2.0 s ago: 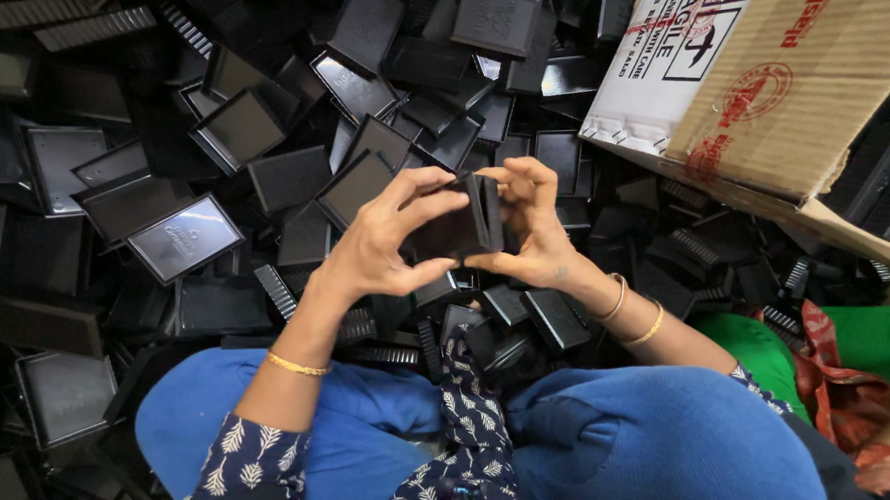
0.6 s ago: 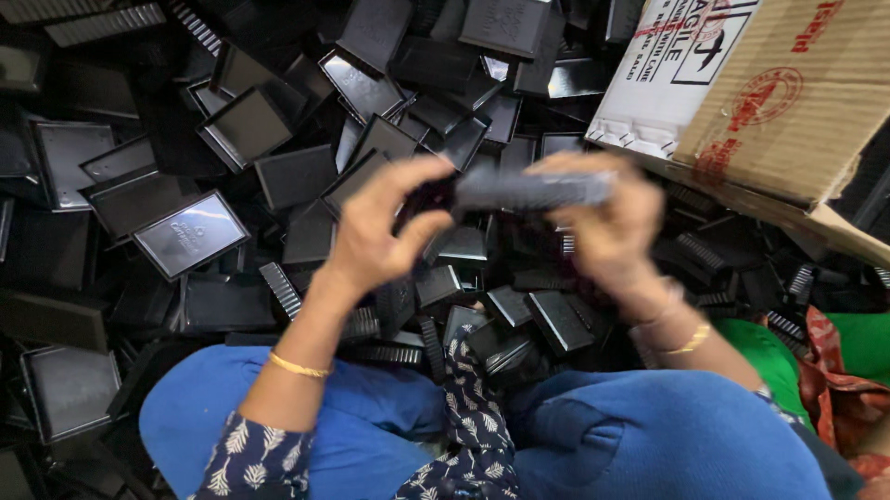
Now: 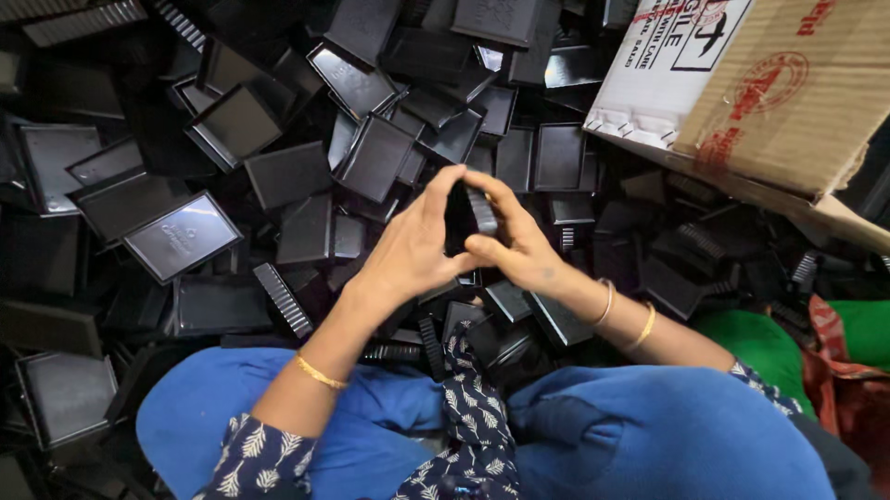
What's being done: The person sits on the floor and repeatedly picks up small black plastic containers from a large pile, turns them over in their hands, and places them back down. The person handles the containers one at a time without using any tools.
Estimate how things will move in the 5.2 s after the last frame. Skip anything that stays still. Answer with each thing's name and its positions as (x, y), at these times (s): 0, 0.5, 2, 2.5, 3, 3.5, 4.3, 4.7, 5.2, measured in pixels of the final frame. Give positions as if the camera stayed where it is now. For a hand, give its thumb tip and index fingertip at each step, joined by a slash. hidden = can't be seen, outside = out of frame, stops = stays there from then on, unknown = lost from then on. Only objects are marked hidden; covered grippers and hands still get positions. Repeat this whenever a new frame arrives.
black ribbed container base: (471, 217) (480, 221) (488, 235) (487, 241) (489, 246) (490, 226) (483, 295) stops
black plastic lid: (288, 175) (309, 164) (452, 241) (447, 248) (450, 252) (479, 220) hidden hidden hidden
black ribbed container base: (235, 128) (235, 128) (235, 128) (235, 128) (235, 128) (235, 128) (245, 130) (389, 153) (477, 228)
left hand: (481, 252)/(449, 156) (327, 195)/(291, 147) (470, 281)/(462, 211) (467, 284)/(464, 218) (468, 293)/(465, 224) (481, 280)/(479, 204) (269, 169)/(211, 96) (395, 191)/(378, 129) (192, 130)/(102, 113)
right hand: (474, 236)/(478, 172) (481, 239)/(482, 184) (479, 290)/(480, 200) (471, 306)/(470, 203) (474, 314)/(485, 206) (521, 229)/(518, 164) (463, 253)/(456, 210) (461, 250)/(475, 168) (500, 217)/(490, 173)

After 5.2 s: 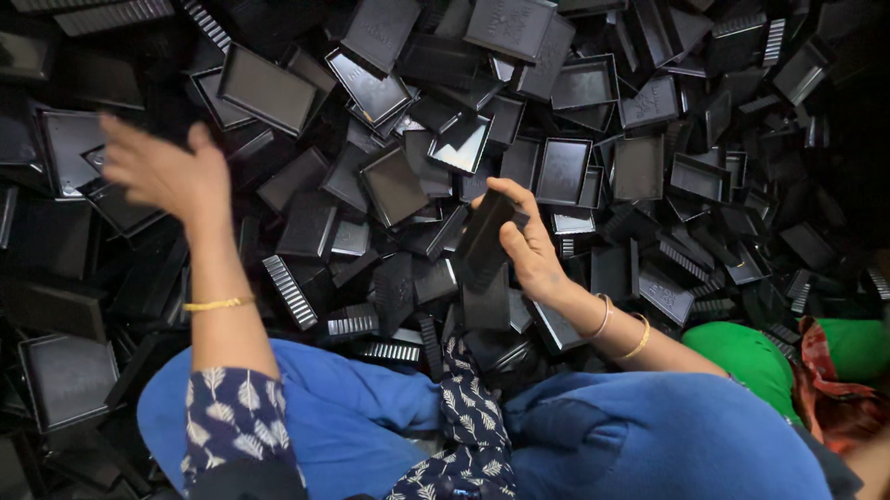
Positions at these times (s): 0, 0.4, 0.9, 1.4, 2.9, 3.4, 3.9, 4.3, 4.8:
black ribbed container base: (485, 236) (477, 229) (500, 239) (493, 231) (502, 290) hidden hidden hidden hidden
black plastic lid: (132, 201) (383, 136) (481, 235) (486, 219) (495, 280) hidden hidden hidden hidden
black ribbed container base: hidden hidden (252, 121) (252, 121) (252, 121) (250, 111) (248, 105) (257, 128) (527, 222)
left hand: (209, 130)/(123, 109) (325, 181)/(350, 142) (474, 298)/(501, 253) (467, 273)/(485, 232) (377, 166)/(375, 158) (235, 109)/(236, 109) (271, 140)/(240, 116) (305, 149)/(297, 145) (373, 205)/(368, 168)
right hand: (505, 227)/(496, 184) (519, 213)/(502, 169) (530, 233)/(505, 172) (521, 260)/(524, 167) (518, 321)/(517, 288) unknown

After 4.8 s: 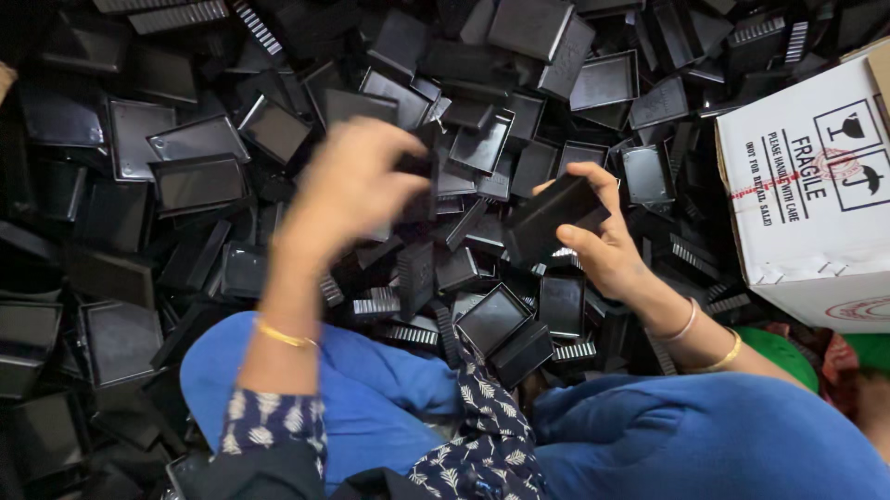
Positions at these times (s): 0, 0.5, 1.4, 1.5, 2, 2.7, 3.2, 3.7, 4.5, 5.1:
black ribbed container base: (553, 219) (543, 226) (509, 224) (516, 220) (512, 202) (534, 234) (546, 225) (553, 229) (542, 224) (532, 223)
black plastic lid with logo: hidden (300, 147) (503, 216) (510, 211) (508, 192) (518, 229) (522, 236) (529, 234) (527, 221) (529, 214)
left hand: (399, 201)/(395, 165) (335, 201)/(315, 128) (510, 256)/(469, 203) (512, 260)/(485, 200) (487, 226)/(466, 167) (506, 277)/(505, 211) (511, 283)/(520, 210) (504, 293)/(524, 225) (511, 295)/(521, 218) (505, 253)/(493, 212)
right hand: (559, 235)/(573, 167) (538, 241)/(550, 175) (521, 268)/(555, 166) (531, 257)/(563, 167) (533, 233)/(559, 159) (543, 257)/(551, 183) (543, 271)/(569, 176) (545, 283)/(591, 174) (541, 251)/(582, 164) (564, 236)/(570, 206)

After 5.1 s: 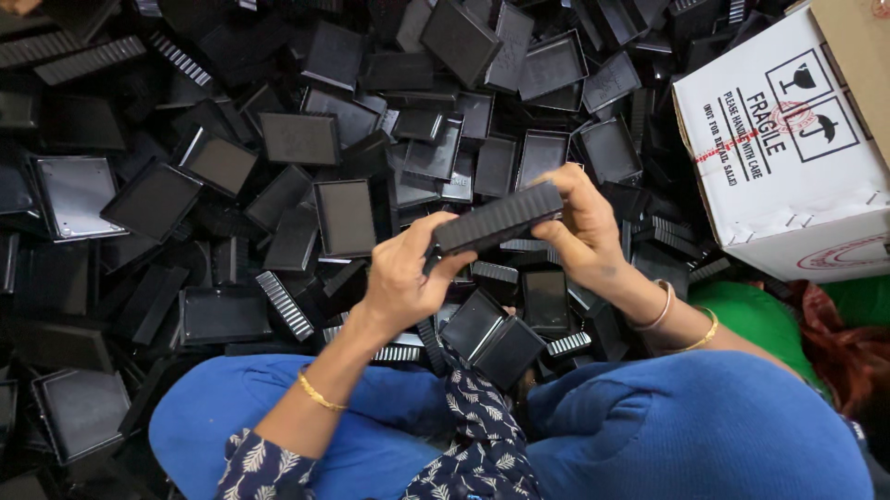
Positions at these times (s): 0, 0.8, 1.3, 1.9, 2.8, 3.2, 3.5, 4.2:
black ribbed container base: (496, 219) (502, 380) (502, 380) (502, 380) (502, 380) hidden hidden hidden
black ribbed container base: (345, 218) (476, 256) (506, 255) (489, 220) (478, 224) (492, 320) (498, 367) (519, 413)
black plastic lid with logo: (150, 199) (150, 199) (146, 189) (472, 213) (483, 208) (488, 311) hidden hidden
left hand: (475, 252)/(457, 213) (451, 225)/(445, 213) (209, 196)/(130, 136) (454, 257)/(422, 208) (460, 240)/(453, 201) (366, 178)/(368, 165) (380, 186)/(379, 181) (462, 344)/(466, 319)
right hand: (531, 227)/(533, 196) (485, 268)/(469, 208) (521, 224)/(480, 211) (497, 257)/(507, 160) (497, 247)/(494, 186) (495, 317)/(490, 301) (509, 394)/(493, 368) (533, 427)/(499, 424)

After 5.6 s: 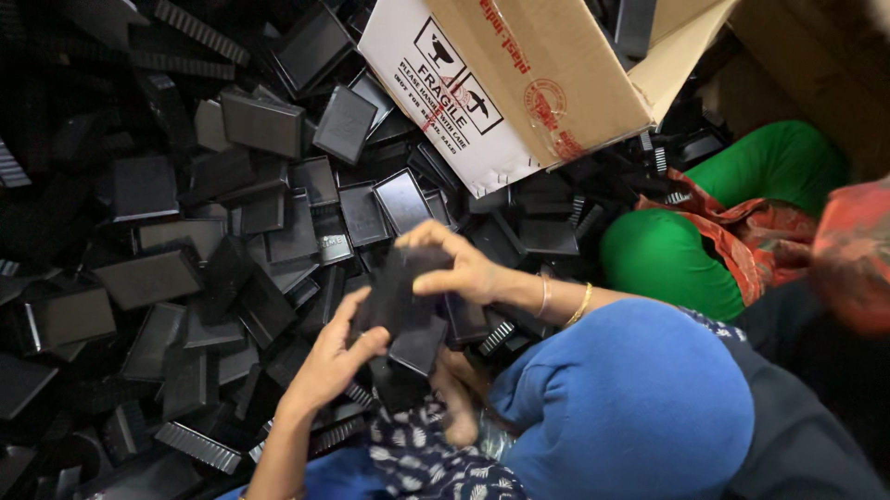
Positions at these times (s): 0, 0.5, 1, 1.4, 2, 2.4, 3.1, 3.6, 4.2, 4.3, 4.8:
black ribbed container base: (410, 292) (546, 84) hidden hidden hidden hidden hidden hidden hidden hidden hidden
black ribbed container base: hidden hidden hidden hidden (244, 312) (333, 295) (358, 271) (364, 274) (366, 286) stops
left hand: (382, 330)/(379, 296) (284, 313)/(247, 283) (65, 381)/outside (136, 373)/(94, 356) (212, 306)/(205, 274) (316, 318)/(302, 287) (267, 287)/(224, 246) (158, 331)/(127, 332) (204, 330)/(181, 324) (199, 334)/(184, 328) (52, 400)/outside
right hand: (417, 298)/(410, 257) (573, 124)/(621, 81) (409, 225)/(399, 188) (385, 286)/(362, 267) (332, 317)/(308, 284) (352, 324)/(312, 245) (373, 271)/(342, 217) (373, 271)/(342, 227) (372, 286)/(341, 246) stops

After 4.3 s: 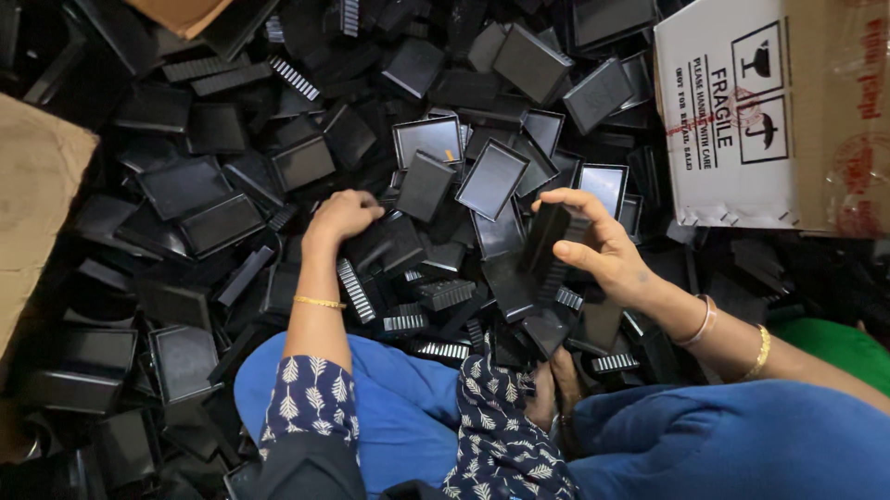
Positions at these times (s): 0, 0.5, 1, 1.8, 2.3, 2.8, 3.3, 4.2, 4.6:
black ribbed container base: (551, 247) (553, 243) (531, 229) (527, 222) (532, 221) (571, 338) hidden hidden hidden
black plastic lid with logo: (222, 225) (216, 235) (522, 218) (527, 208) (532, 211) hidden hidden hidden hidden
black ribbed container base: hidden hidden hidden hidden hidden hidden (550, 272) (531, 261) (528, 249)
black plastic lid with logo: hidden hidden hidden hidden hidden hidden hidden (381, 170) (521, 236)
left hand: (380, 209)/(370, 199) (272, 198)/(229, 171) (491, 262)/(477, 213) (504, 237)/(493, 200) (477, 236)/(474, 207) (493, 266)/(485, 248) (469, 209)/(461, 199) (375, 203)/(332, 139) (517, 277)/(500, 227)
right hand: (558, 249)/(547, 201) (558, 252)/(550, 201) (543, 268)/(559, 170) (554, 235)/(556, 175) (562, 227)/(554, 194) (543, 327)/(539, 308) (570, 234)/(524, 231) (545, 274)/(540, 216) (543, 278)/(561, 196)

